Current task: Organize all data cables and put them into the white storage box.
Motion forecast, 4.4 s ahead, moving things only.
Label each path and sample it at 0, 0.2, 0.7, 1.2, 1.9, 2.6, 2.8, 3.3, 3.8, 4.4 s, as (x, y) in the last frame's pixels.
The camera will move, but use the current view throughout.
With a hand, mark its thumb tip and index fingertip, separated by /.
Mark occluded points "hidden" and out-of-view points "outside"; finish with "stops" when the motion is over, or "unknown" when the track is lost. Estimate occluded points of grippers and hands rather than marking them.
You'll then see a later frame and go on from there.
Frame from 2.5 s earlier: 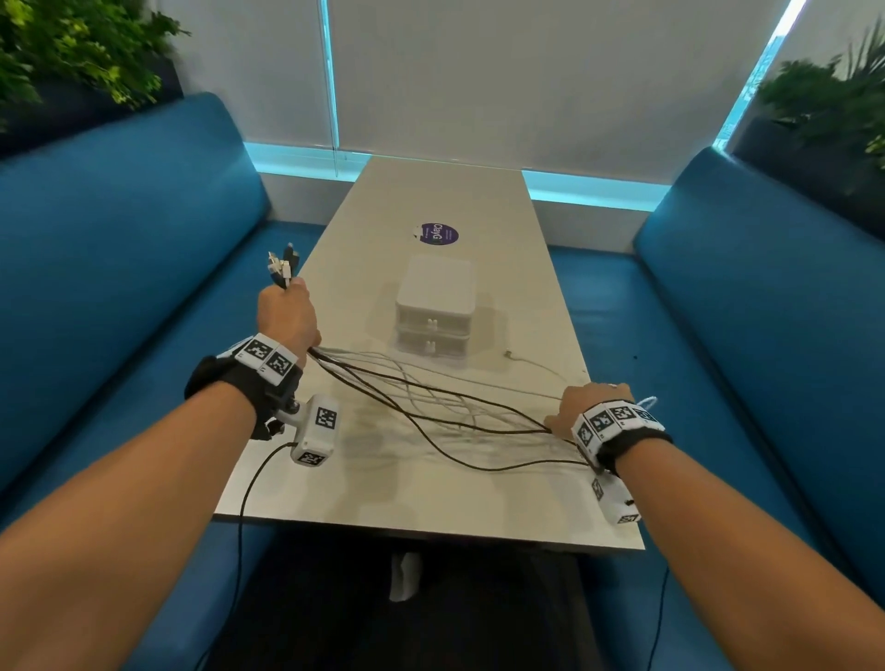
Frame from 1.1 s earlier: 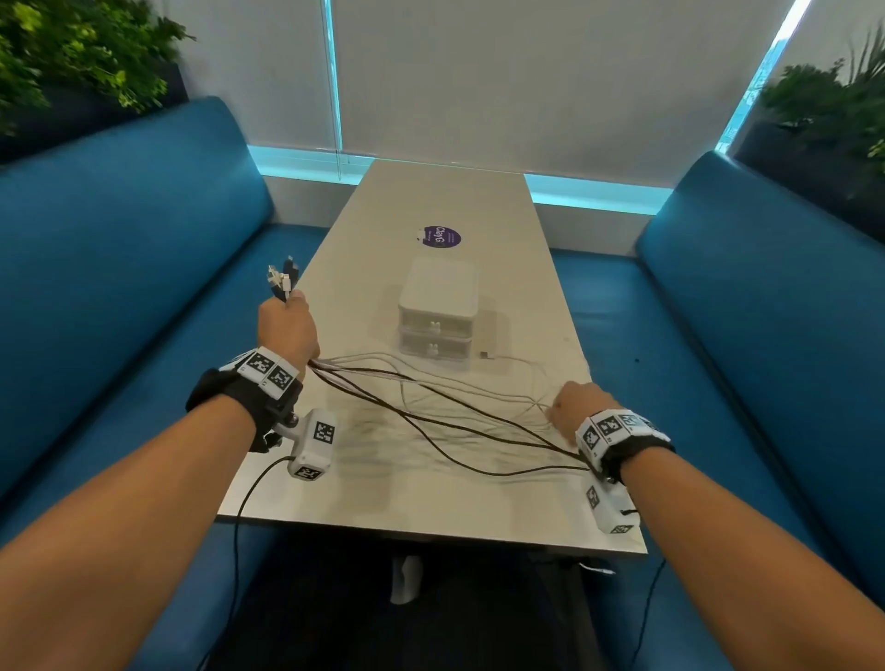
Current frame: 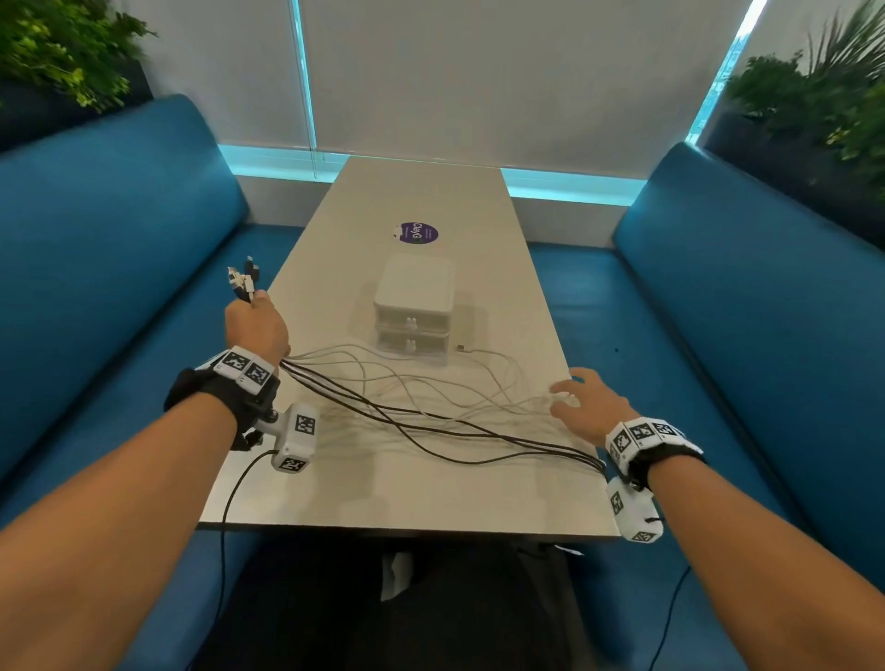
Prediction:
bundle of black and white data cables: (408, 422) (400, 411) (425, 377) (425, 396) (419, 403) (395, 392) (416, 388) (420, 394) (424, 402) (423, 392)
left hand: (259, 292)/(268, 307) (252, 283)/(260, 297) (260, 273)/(269, 286) (249, 274)/(259, 287) (261, 283)/(274, 295) (243, 283)/(257, 297) (234, 269)/(245, 285) (233, 266)/(243, 283) (239, 271)/(250, 289) (233, 259)/(246, 278)
right hand: (546, 405)/(547, 394) (537, 453)/(542, 422) (608, 423)/(620, 446) (598, 444)/(642, 468) (560, 389)/(565, 381) (532, 419)/(536, 415) (615, 453)/(605, 439) (672, 467)/(667, 466) (621, 475)/(624, 453) (647, 502)/(659, 493)

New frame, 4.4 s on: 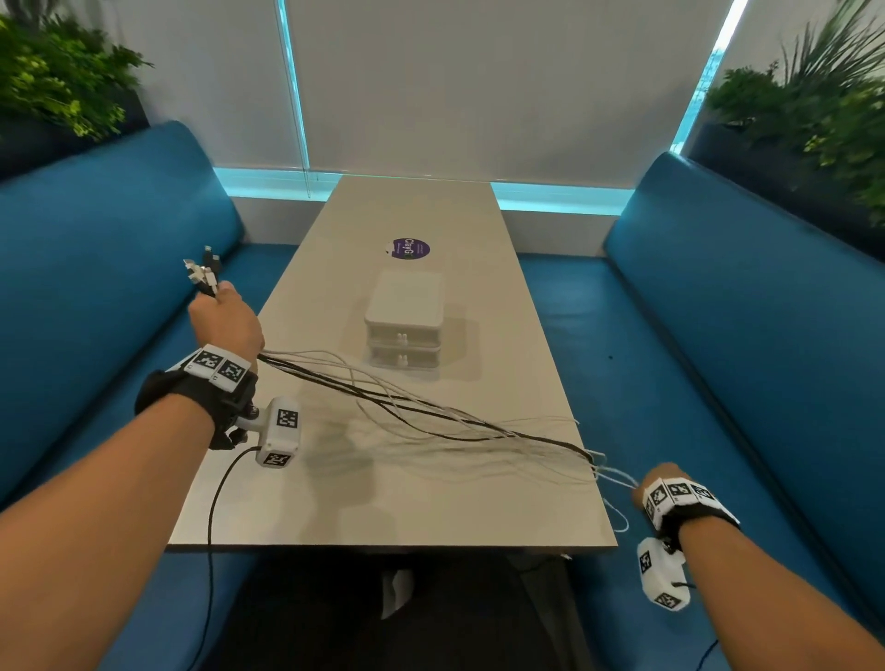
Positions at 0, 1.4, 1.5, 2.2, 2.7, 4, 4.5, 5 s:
bundle of black and white data cables: (415, 407) (346, 379) (343, 369) (411, 374) (406, 371) (401, 401) (396, 413) (382, 413)
left hand: (224, 282)/(237, 300) (318, 293)/(326, 315) (303, 286)/(311, 309) (237, 274)/(255, 291) (196, 256)/(212, 273) (173, 226)/(177, 241) (186, 238)/(186, 250) (279, 246)/(286, 259)
right hand: (643, 510)/(654, 502) (317, 402)/(332, 368) (326, 384)/(345, 391) (565, 426)/(578, 437) (597, 423)/(592, 434) (598, 477)/(625, 469) (591, 461)/(600, 453) (503, 485)/(488, 393)

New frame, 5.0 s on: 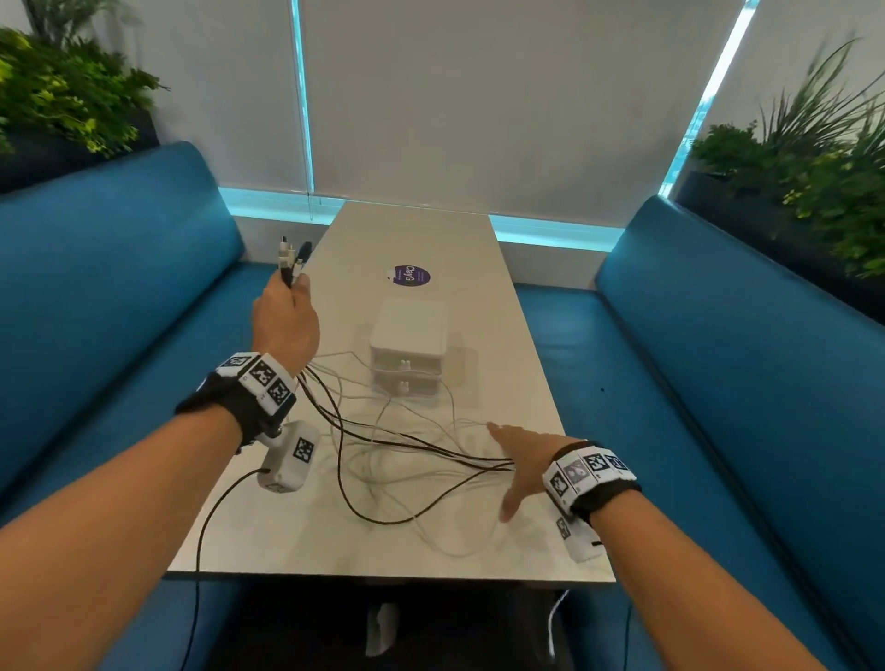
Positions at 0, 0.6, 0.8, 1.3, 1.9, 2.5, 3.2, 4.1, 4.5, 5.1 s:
bundle of black and white data cables: (387, 440) (372, 435) (361, 390) (359, 423) (412, 406) (422, 432) (407, 406) (426, 422) (436, 422) (435, 429)
left hand: (297, 274)/(301, 285) (336, 290)/(341, 302) (351, 295)/(363, 312) (258, 310)/(254, 325) (430, 430)/(413, 394) (418, 463)/(415, 446) (372, 402)/(360, 409) (316, 402)/(302, 411) stops
right hand: (504, 516)/(489, 423) (405, 421)/(414, 358) (323, 424)/(347, 346) (467, 459)/(473, 466) (432, 447)/(438, 443) (420, 456)/(422, 446) (440, 432)/(443, 428) (541, 465)/(548, 451) (567, 464)/(587, 459) (605, 487)/(611, 491)

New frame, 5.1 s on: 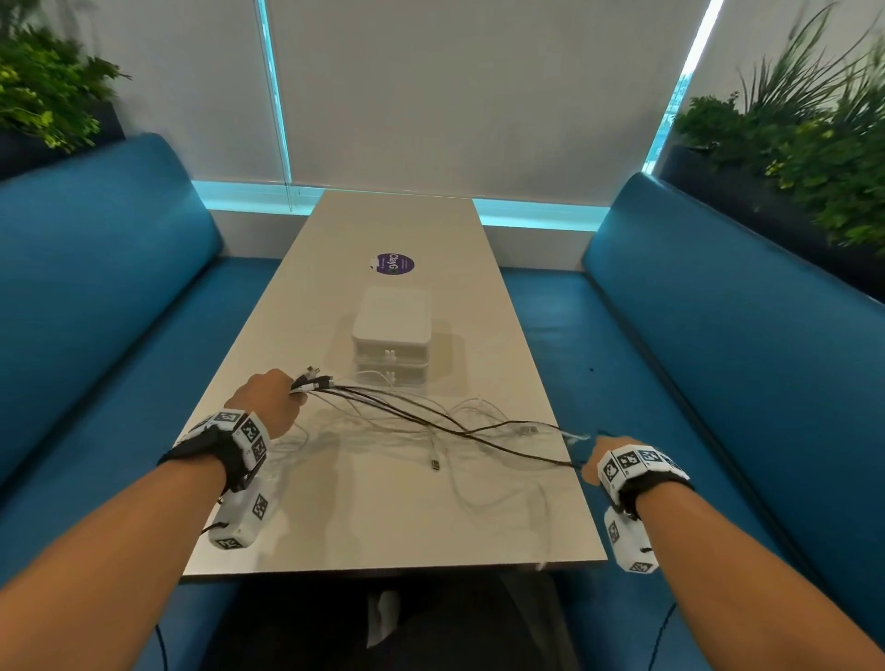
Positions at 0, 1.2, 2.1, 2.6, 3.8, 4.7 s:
bundle of black and white data cables: (422, 418) (429, 423) (430, 411) (423, 435) (361, 412) (391, 406)
left hand: (298, 394)/(287, 406) (305, 396)/(298, 407) (412, 418)/(398, 421) (388, 331)/(385, 353) (365, 306)/(367, 347) (180, 283)/(200, 326)
right hand: (594, 467)/(601, 470) (547, 413)/(564, 437) (441, 462)/(437, 409) (525, 461)/(531, 411) (340, 424)/(346, 391) (583, 433)/(587, 441)

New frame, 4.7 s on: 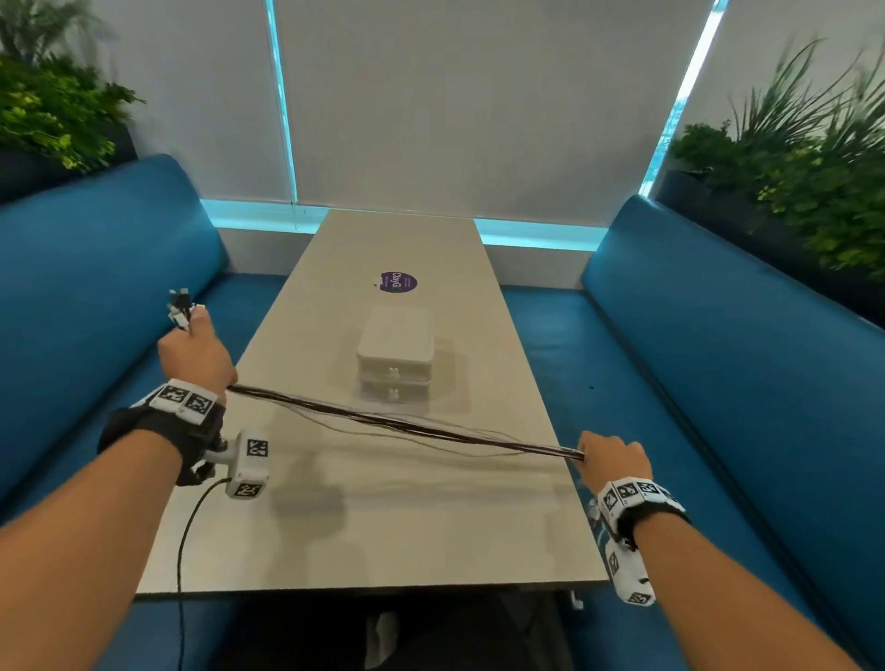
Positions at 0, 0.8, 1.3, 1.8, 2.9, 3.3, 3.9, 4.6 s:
bundle of black and white data cables: (394, 423) (414, 437) (415, 442) (405, 437) (404, 450) (359, 415) (358, 420) (393, 410)
left hand: (194, 303)/(210, 344) (238, 306)/(248, 339) (242, 306)/(250, 339) (215, 295)/(224, 331) (305, 299)/(312, 337) (345, 315)/(355, 351) (313, 325)/(308, 360) (409, 415)/(387, 433)
right hand: (583, 452)/(587, 459) (600, 456)/(596, 469) (626, 495)/(627, 489) (627, 518)/(636, 517) (517, 464)/(519, 403) (331, 437)/(343, 384) (388, 437)/(410, 451) (411, 412)/(441, 425)

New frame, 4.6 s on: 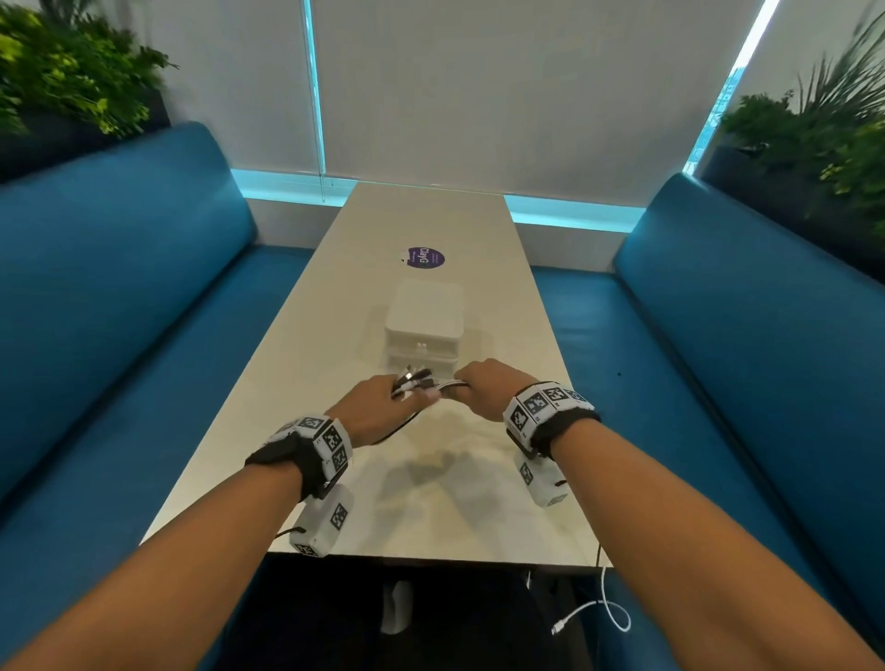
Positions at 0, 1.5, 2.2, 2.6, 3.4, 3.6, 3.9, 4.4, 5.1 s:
bundle of black and white data cables: (422, 385) (433, 404) (412, 370) (404, 362) (387, 377) (384, 385) (382, 410) (413, 418) (422, 417)
left hand: (439, 391)/(416, 407) (409, 420)/(410, 428) (383, 364)/(364, 383) (401, 357)/(382, 386) (394, 335)/(412, 367) (386, 335)/(390, 364) (385, 335)/(381, 358) (441, 438)/(408, 444) (404, 434)/(407, 435)
right hand: (440, 388)/(470, 402) (437, 411)/(461, 420) (447, 403)/(460, 408) (421, 408)/(434, 416) (421, 420)/(438, 425) (416, 419)/(433, 429) (420, 428)/(449, 439) (436, 427)/(457, 433) (438, 430)/(449, 429)

